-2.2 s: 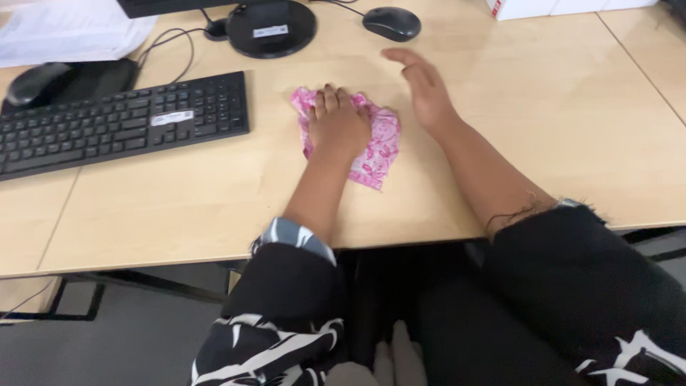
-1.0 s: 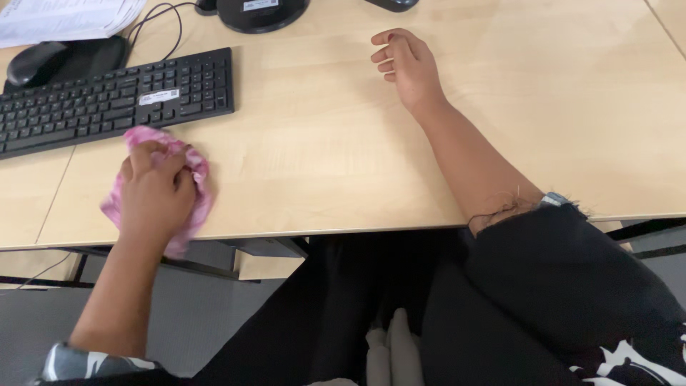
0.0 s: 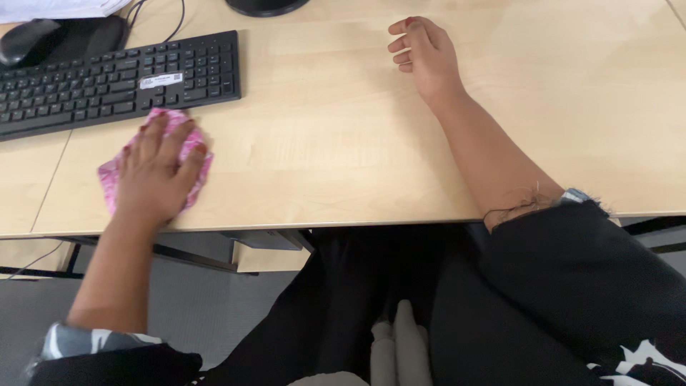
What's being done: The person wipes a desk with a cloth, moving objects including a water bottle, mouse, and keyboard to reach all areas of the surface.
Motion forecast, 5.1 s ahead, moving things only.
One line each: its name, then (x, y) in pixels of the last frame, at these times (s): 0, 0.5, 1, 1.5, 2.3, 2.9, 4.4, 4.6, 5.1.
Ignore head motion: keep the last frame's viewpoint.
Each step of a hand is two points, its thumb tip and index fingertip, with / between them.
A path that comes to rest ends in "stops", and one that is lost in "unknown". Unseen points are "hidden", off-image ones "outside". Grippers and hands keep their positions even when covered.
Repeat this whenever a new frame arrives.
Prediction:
pink patterned cloth: (156, 163) (75, 171) (126, 179) (130, 170) (84, 196) (133, 186) (237, 153) (169, 179) (172, 185)
left hand: (199, 149)/(191, 121) (120, 143)/(97, 122) (174, 152)/(150, 134) (185, 148)/(159, 128) (122, 163)/(89, 152) (169, 156)/(139, 149) (89, 109)/(91, 88) (74, 113)/(79, 88) (83, 125)/(84, 107)
right hand: (415, 24)/(394, 33) (411, 20)/(389, 31) (408, 18)/(389, 30) (400, 44)/(389, 33) (392, 45)/(384, 33) (392, 45)/(387, 37) (196, 161)/(217, 115) (130, 194)/(143, 143) (168, 218)/(126, 197)

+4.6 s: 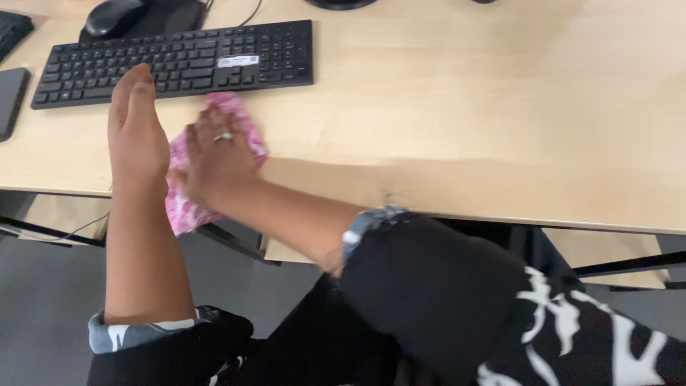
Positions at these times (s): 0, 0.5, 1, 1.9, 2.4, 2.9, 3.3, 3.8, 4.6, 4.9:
pink patterned cloth: (214, 161) (221, 167) (313, 188) (571, 187) outside (514, 125) (552, 120) (542, 104) (536, 94) (532, 93)
black keyboard with white sticker: (177, 63) (177, 63) (177, 63) (177, 63) (177, 63) (177, 63) (177, 63) (177, 63) (173, 64) (201, 71)
left hand: (141, 86)/(145, 62) (145, 99)/(145, 81) (196, 110)/(185, 94) (220, 117)/(197, 98) (221, 118)/(199, 98) (250, 118)/(224, 90) (310, 117)/(288, 92) (103, 92)/(73, 84) (222, 70)/(228, 69) (264, 70)/(264, 62)
right hand: (177, 172)/(193, 123) (214, 200)/(177, 174) (307, 214)/(280, 188) (551, 199)/(561, 176) outside (478, 132)/(478, 89) (525, 129)/(543, 82) (517, 114)/(530, 74) (512, 104)/(526, 66) (516, 103)/(525, 68)

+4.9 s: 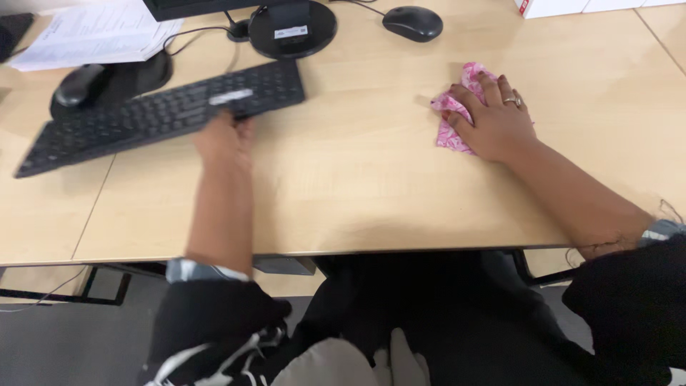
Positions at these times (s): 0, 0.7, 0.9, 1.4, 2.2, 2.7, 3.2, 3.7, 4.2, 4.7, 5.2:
pink patterned cloth: (464, 108) (586, 19) (436, 25) (207, 149) (229, 153) (245, 158) (271, 110) (157, 136) (161, 148) (121, 229) (119, 190)
black keyboard with white sticker: (166, 116) (443, 124) (449, 115) (436, 115) stops
left hand: (226, 109)/(226, 102) (511, 154)/(509, 156) (534, 149)/(534, 152) (459, 224)/(478, 219) (118, 172)/(90, 153) (151, 179)/(120, 161) (148, 127)/(138, 110) (86, 90)/(126, 83) (81, 94)/(129, 90) (96, 96)/(130, 96) (78, 106)/(116, 104)
right hand: (452, 118)/(456, 87) outside outside/(431, 11) (178, 132)/(201, 139) (210, 170)/(223, 130) (225, 174)/(239, 131) (254, 106)/(283, 76) (130, 143)/(144, 107) (144, 147)/(147, 118) (97, 230)/(90, 198) (86, 194)/(85, 159)

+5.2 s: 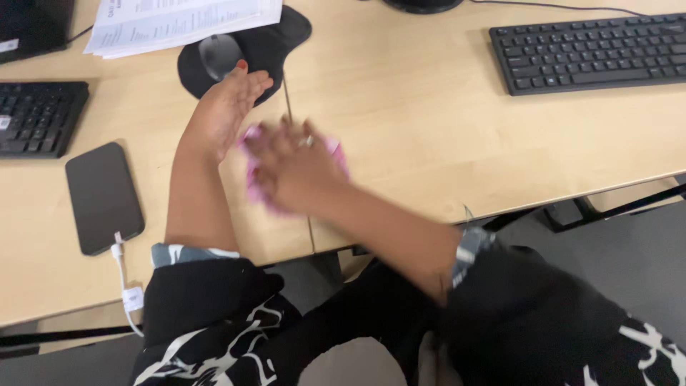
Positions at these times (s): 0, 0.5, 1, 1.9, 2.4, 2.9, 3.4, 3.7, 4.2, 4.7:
pink patterned cloth: (289, 168) (422, 213) (433, 196) (392, 51) (354, 25) (348, 21) (342, 17) (367, 36) (480, 53) (410, 109)
left hand: (237, 71)/(256, 71) (250, 93)/(258, 89) (329, 94)/(333, 86) (365, 86)/(345, 70) (386, 87)/(368, 70) (383, 89)/(364, 69) (386, 86)/(366, 68) (380, 84)/(360, 66) (377, 81)/(357, 63) (361, 71)/(352, 66)
right hand: (258, 175)/(246, 135) (401, 222)/(402, 176) (406, 199)/(405, 154) (377, 59)/(369, 36) (347, 32)/(339, 21) (341, 15)/(333, 5) (350, 29)/(341, 22) (357, 49)/(341, 31) (462, 65)/(447, 35) (390, 121)/(374, 93)

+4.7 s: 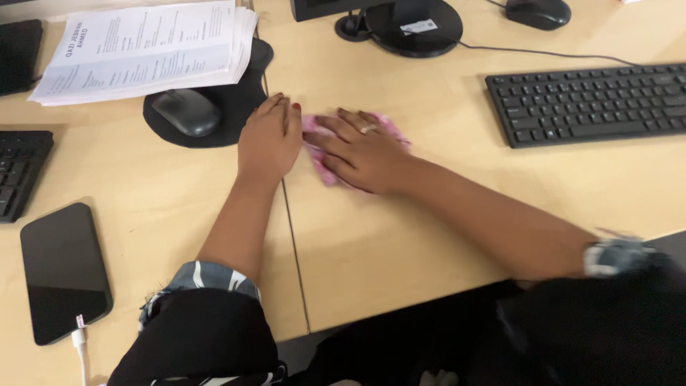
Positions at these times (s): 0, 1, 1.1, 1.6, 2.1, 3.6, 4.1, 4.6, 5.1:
pink patterned cloth: (348, 148) (434, 110) (440, 111) (355, 107) (311, 233) (408, 243) (266, 246) (327, 164) (367, 153)
left hand: (294, 108)/(288, 100) (290, 114)/(281, 99) (291, 114)/(281, 99) (258, 102)/(262, 98) (230, 99)/(237, 93) (226, 132)/(234, 128) (222, 134)/(231, 130) (242, 133)/(249, 130) (247, 141)/(251, 130)
right hand: (327, 162)/(310, 131) (421, 121)/(404, 88) (430, 119)/(415, 88) (333, 123)/(325, 100) (288, 251)/(269, 212) (376, 246)/(366, 195) (235, 269)/(211, 238) (291, 182)/(283, 141) (336, 167)/(318, 127)

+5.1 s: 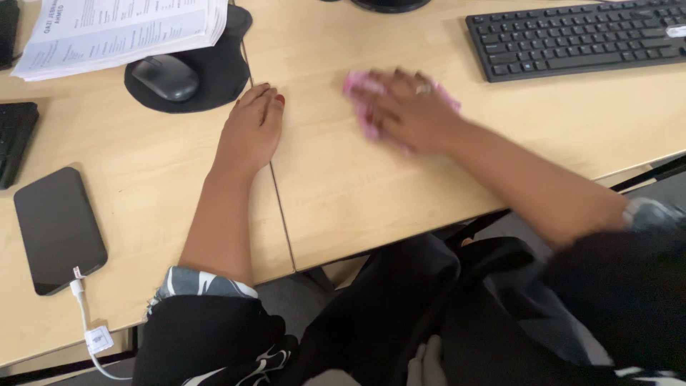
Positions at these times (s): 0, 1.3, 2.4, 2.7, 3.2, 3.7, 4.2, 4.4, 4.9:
pink patterned cloth: (394, 109) (316, 157) (345, 234) (448, 206) (397, 101) (394, 63) (355, 48) (352, 60) (411, 66)
left hand: (275, 100)/(276, 92) (248, 64)/(246, 48) (242, 64)/(242, 51) (248, 66)/(247, 51) (262, 70)/(263, 60) (266, 72)/(268, 65) (264, 72)/(269, 64) (265, 71)/(269, 64) (279, 65)/(273, 57)
right hand: (364, 123)/(345, 85) (287, 177)/(269, 147) (345, 268)/(292, 265) (433, 243)/(405, 193) (380, 109)/(365, 78) (371, 71)/(364, 38) (329, 55)/(327, 26) (326, 67)/(321, 35) (392, 81)/(379, 45)

